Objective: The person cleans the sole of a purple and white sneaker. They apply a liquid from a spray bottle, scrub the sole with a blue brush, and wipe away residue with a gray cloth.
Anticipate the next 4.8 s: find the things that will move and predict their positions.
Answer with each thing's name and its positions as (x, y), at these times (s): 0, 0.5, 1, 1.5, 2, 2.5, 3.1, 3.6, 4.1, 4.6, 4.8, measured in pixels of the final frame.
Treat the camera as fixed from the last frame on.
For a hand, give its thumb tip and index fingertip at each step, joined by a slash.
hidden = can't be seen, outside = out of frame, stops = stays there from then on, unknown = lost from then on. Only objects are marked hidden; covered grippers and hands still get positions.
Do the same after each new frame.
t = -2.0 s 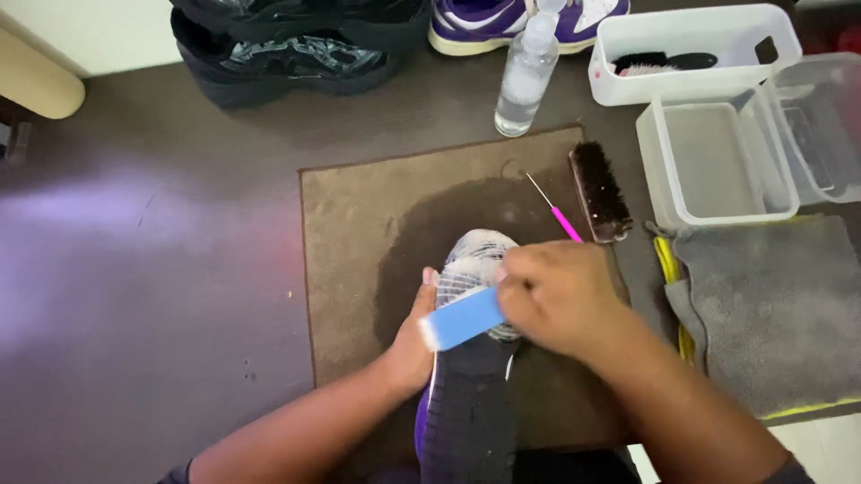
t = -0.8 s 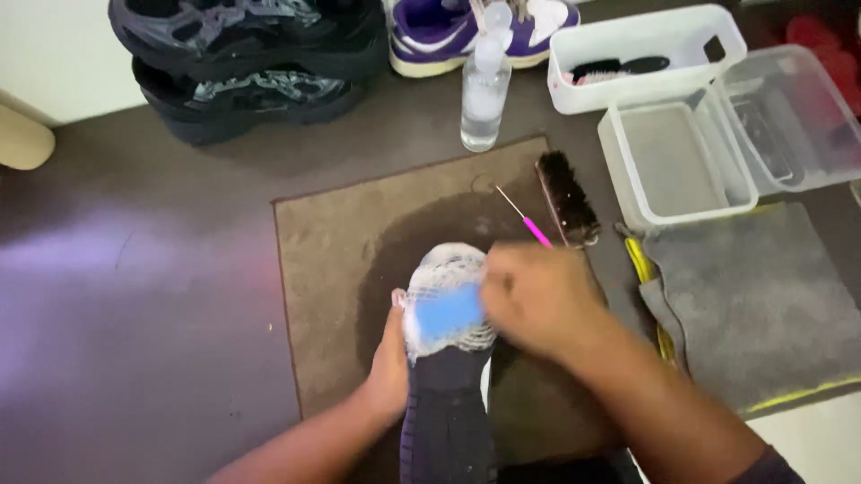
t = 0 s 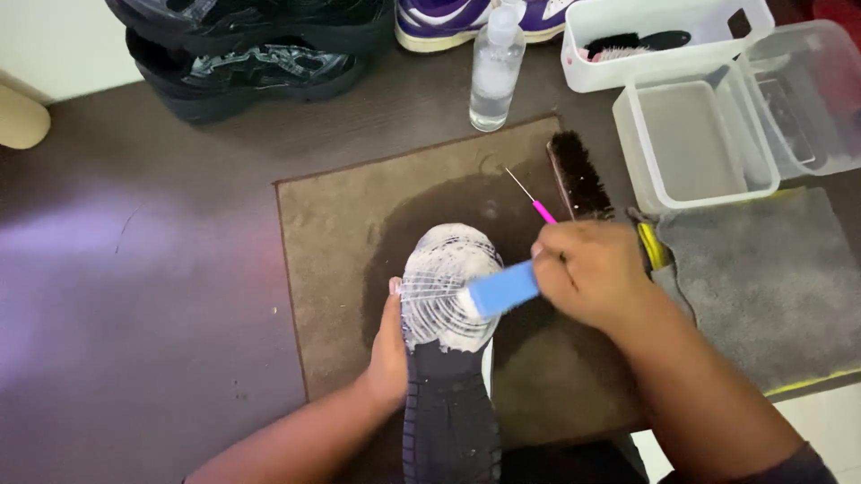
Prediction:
blue scrub brush with red grip: (529, 280) (486, 308) (517, 236) (520, 246) (492, 268) (514, 299) (473, 345) (499, 308) (514, 330) (502, 308) (496, 313)
left hand: (425, 328)/(392, 287) (424, 333)/(389, 286) (437, 331)/(405, 284) (416, 302)/(421, 277) (407, 283)/(454, 276) (401, 279)/(454, 281) (406, 277)/(459, 284) (399, 280)/(446, 284) (405, 307)/(415, 275) (414, 275)/(466, 279) (408, 275)/(458, 278)
right hand: (547, 254)/(543, 261) (500, 276)/(504, 289) (536, 216)/(533, 219) (534, 219)/(533, 245) (505, 244)/(507, 256) (524, 264)/(550, 287) (478, 307)/(508, 327) (512, 271)/(528, 293) (528, 299)/(520, 301) (510, 278)/(525, 291) (503, 281)/(518, 298)

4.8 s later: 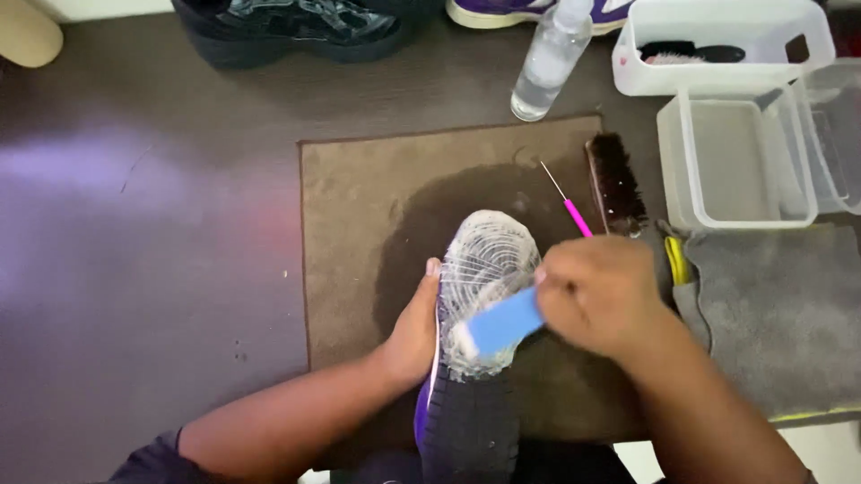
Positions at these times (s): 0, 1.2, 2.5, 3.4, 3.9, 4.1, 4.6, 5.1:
blue scrub brush with red grip: (530, 309) (537, 283) (542, 288) (517, 336) (545, 288) (552, 309) (533, 317) (562, 263)
left hand: (432, 258)/(482, 268) (456, 254)/(478, 250) (427, 260)/(478, 260) (435, 265)/(498, 262) (432, 264)/(492, 262) (422, 257)/(479, 260) (424, 274)/(497, 265) (444, 272)/(497, 254)
right hand: (542, 278)/(554, 297) (541, 252)/(564, 265) (553, 261)/(563, 275) (540, 302)/(549, 323) (568, 266)/(568, 275) (566, 278)/(569, 288) (562, 288)/(559, 302) (588, 243)/(579, 258)

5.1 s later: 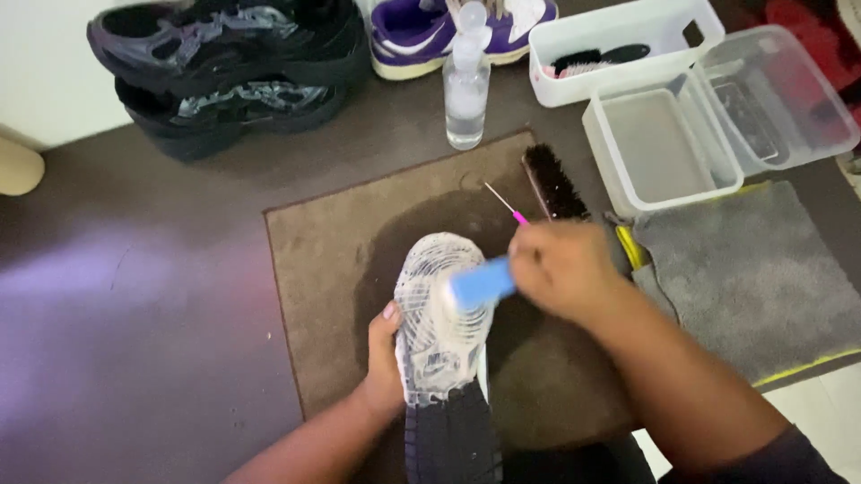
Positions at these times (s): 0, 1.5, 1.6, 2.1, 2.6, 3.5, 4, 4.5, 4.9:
purple and white sneaker with dark sole: (443, 370) (460, 378) (459, 379) (453, 377) (449, 374) (457, 372) (465, 371) stops
blue scrub brush with red grip: (506, 276) (473, 281) (496, 277) (483, 274) (510, 289) (477, 316) (480, 249) (468, 326) (489, 275)
left hand: (398, 307)/(448, 279) (424, 319)/(465, 301) (423, 322)/(461, 293) (407, 322)/(452, 299) (404, 321)/(442, 294) (391, 303)/(456, 289) (405, 303)/(464, 287) (409, 292)/(464, 293) (411, 288)/(464, 288)
right hand: (522, 252)/(521, 267) (485, 257)/(492, 273) (507, 258)/(502, 269) (485, 258)/(503, 267) (522, 262)/(515, 267) (477, 281)/(494, 292) (494, 238)/(515, 258) (467, 295)/(484, 300) (488, 253)/(517, 268)

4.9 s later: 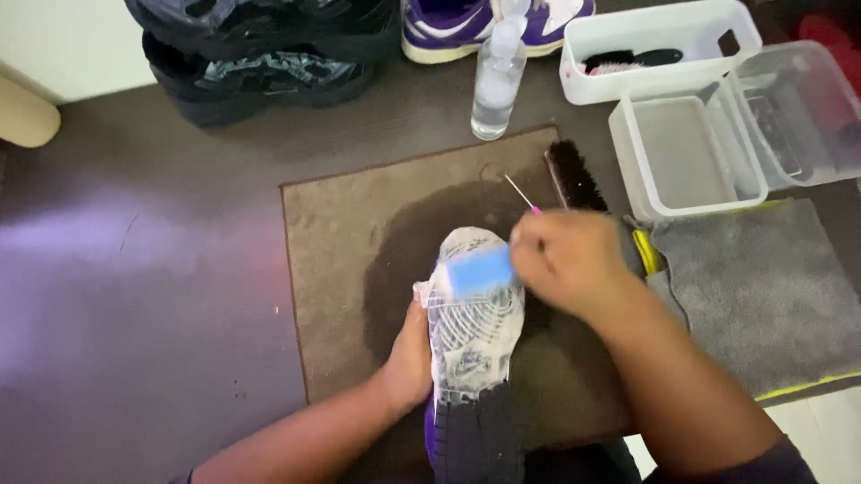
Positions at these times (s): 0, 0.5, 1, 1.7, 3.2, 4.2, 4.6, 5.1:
blue scrub brush with red grip: (507, 265) (487, 249) (522, 230) (528, 242) (479, 313) (491, 306) (507, 286) (469, 323)
left hand: (425, 272)/(477, 277) (390, 258)/(427, 260) (399, 268)/(436, 268) (401, 278)/(440, 276) (410, 297)/(443, 283) (406, 299)/(445, 285) (412, 286)/(452, 279) (412, 298)/(451, 280)
right hand: (508, 242)/(535, 260) (501, 223)/(510, 230) (524, 221)/(535, 237) (534, 231)/(546, 244) (491, 280)/(500, 292) (504, 277)/(508, 294) (514, 259)/(531, 276) (492, 277)/(497, 284)

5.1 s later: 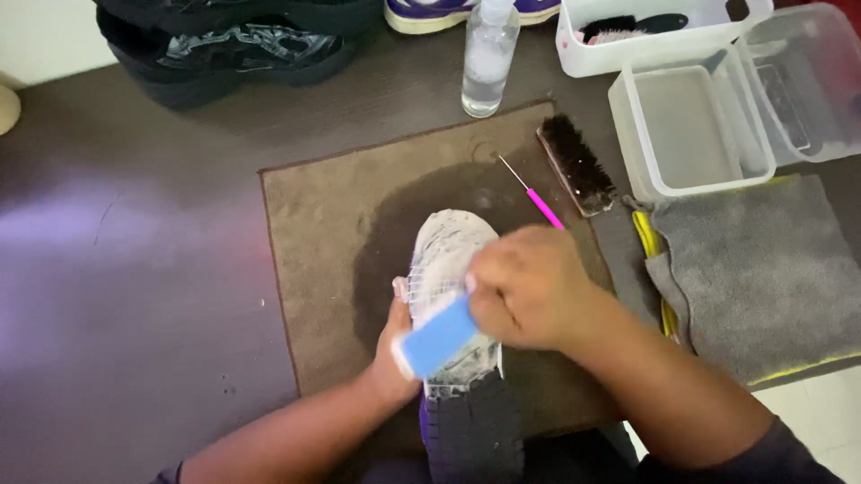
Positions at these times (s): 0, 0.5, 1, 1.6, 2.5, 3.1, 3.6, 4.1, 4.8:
purple and white sneaker with dark sole: (463, 354) (468, 355) (472, 358) (478, 360) (470, 355) (455, 348) (466, 353) (461, 342) (455, 319)
blue scrub brush with red grip: (468, 317) (535, 235) (506, 268) (505, 225) (551, 234) (536, 267) (512, 276) (520, 291) (523, 224)
left hand: (408, 292)/(449, 271) (409, 279)/(466, 269) (420, 284)/(480, 276) (426, 284)/(489, 275) (418, 286)/(480, 273) (397, 286)/(458, 268) (404, 282)/(466, 264) (406, 276)/(464, 262) (415, 225)/(464, 223)
right hand: (491, 268)/(497, 275) (542, 226)/(531, 226) (520, 236)/(521, 244) (525, 209)/(527, 224) (552, 216)/(563, 233) (541, 240)/(555, 260) (535, 240)/(541, 258) (531, 266)/(538, 278) (530, 203)/(543, 223)

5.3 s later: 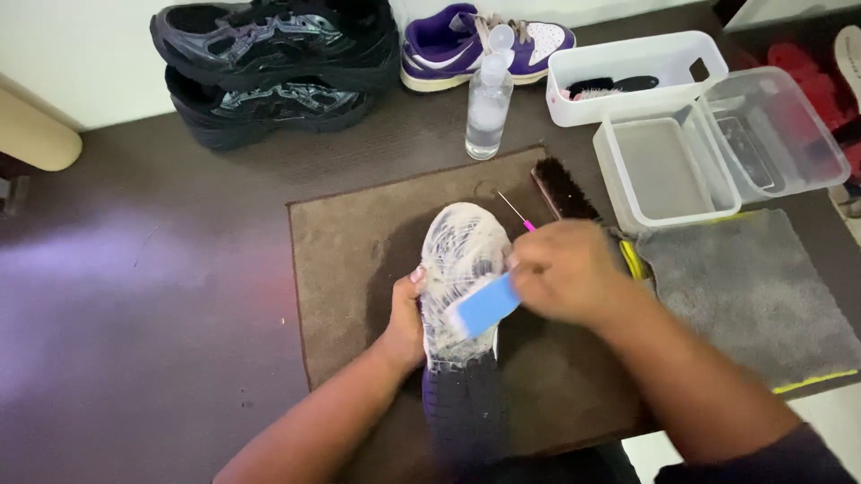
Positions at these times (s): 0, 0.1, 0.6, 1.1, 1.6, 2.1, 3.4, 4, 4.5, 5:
purple and white sneaker with dark sole: (463, 336) (464, 336) (463, 338) (467, 339) (472, 339) (442, 314) (400, 323) (399, 308) (418, 307) (426, 311)
blue scrub brush with red grip: (511, 290) (535, 247) (496, 253) (521, 216) (499, 250) (556, 219) (502, 245) stops
gray cloth: (743, 301) (743, 301) (743, 301) (743, 301) (743, 301) (743, 301) (743, 301) (723, 304) (773, 304) (491, 190)
left hand: (425, 253)/(469, 256) (429, 256)/(468, 259) (432, 270)/(468, 272) (445, 283)/(465, 280) (445, 282)/(463, 279) (393, 244)/(425, 233) (359, 260)/(372, 233) (366, 252)/(372, 228) (368, 262)/(393, 237) (386, 260)/(415, 244)
right hand: (512, 256)/(529, 269) (533, 231)/(544, 241) (507, 220)/(525, 236) (515, 200)/(526, 213) (509, 216)/(522, 229) (587, 217)/(577, 235) (631, 286)/(632, 278) (795, 285)/(823, 284) (829, 283)/(812, 281) (498, 252)/(514, 217)

